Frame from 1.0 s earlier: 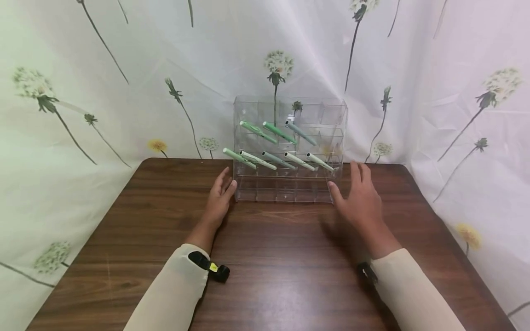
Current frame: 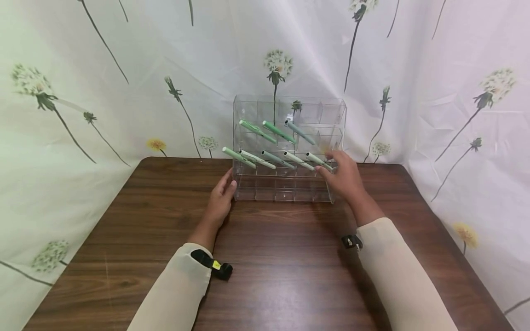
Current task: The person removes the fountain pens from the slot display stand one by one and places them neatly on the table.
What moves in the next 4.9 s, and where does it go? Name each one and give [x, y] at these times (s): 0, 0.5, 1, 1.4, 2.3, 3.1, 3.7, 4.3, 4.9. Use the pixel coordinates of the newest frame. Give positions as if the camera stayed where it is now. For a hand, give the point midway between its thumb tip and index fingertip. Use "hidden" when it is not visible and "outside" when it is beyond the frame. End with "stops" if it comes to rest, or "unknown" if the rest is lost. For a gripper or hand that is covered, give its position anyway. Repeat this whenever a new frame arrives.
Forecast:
pale green fountain pen: [319, 161] [319, 162] [318, 160] [318, 159] [323, 145] [321, 168] [323, 194] [325, 210] [329, 222]
right hand: [310, 162] [306, 163] [305, 163] [305, 162] [310, 147] [307, 169] [315, 173] [314, 189] [314, 203]

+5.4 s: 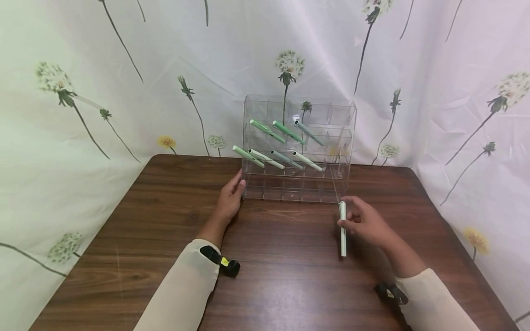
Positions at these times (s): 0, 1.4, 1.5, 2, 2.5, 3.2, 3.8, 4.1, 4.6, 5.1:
pale green fountain pen: [343, 229] [342, 240] stops
right hand: [329, 211] [325, 224] [325, 225] [324, 224] [326, 219] [329, 198] [315, 177] [308, 168] [300, 159] [296, 159]

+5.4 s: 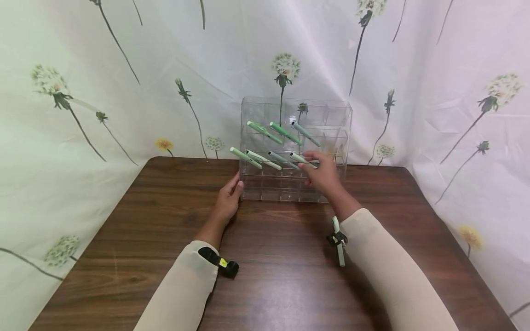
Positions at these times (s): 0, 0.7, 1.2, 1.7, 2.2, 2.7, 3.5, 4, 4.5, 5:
pale mint fountain pen: [304, 161] [304, 161] [304, 156] [312, 144] [319, 147] [316, 166] [324, 191] [328, 208] [330, 216] [332, 224]
right hand: [290, 160] [289, 160] [291, 154] [301, 145] [308, 145] [310, 147] [314, 171] [318, 189] [319, 200] [320, 208]

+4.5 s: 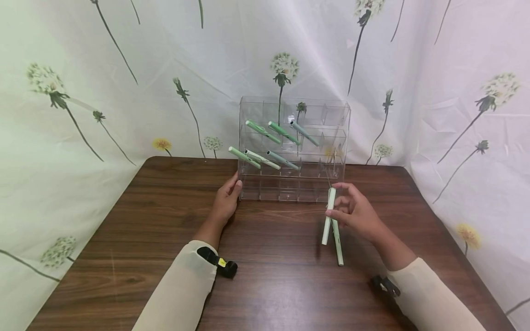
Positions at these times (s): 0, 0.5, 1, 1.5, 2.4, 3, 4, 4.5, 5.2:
pale mint fountain pen: [329, 216] [331, 224] [331, 227] [331, 233] [331, 234] [331, 236] stops
right hand: [318, 199] [319, 207] [319, 212] [317, 217] [317, 218] [316, 221] [316, 224] [316, 222] [322, 210]

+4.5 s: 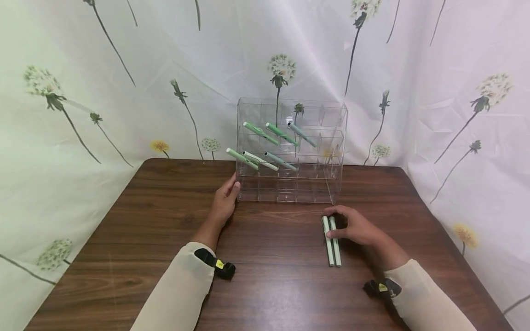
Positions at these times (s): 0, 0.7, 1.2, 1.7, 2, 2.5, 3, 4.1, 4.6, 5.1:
blue-grey fountain pen: [281, 162] [281, 162] [281, 162] [281, 162] [281, 162] [281, 162] [281, 162] [279, 160] [280, 156] [281, 148]
right hand: [314, 223] [319, 210] [315, 202] [307, 186] [297, 176] [280, 164] [272, 159] [265, 160] [267, 156] [268, 148]

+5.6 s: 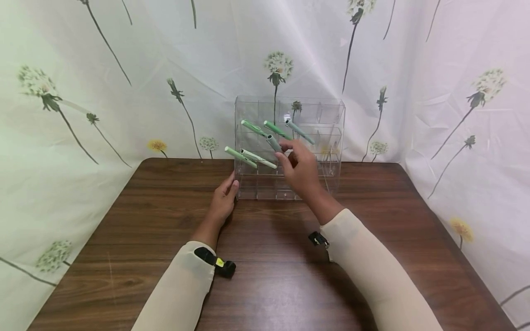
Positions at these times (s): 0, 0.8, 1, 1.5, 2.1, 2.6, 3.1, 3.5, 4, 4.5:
blue-grey fountain pen: [279, 151] [282, 186] [285, 188] [295, 197] [305, 207] [315, 219] [318, 225] [319, 229] stops
right hand: [266, 149] [269, 164] [273, 167] [284, 178] [293, 192] [302, 203] [305, 209] [306, 214] [306, 217] [306, 218]

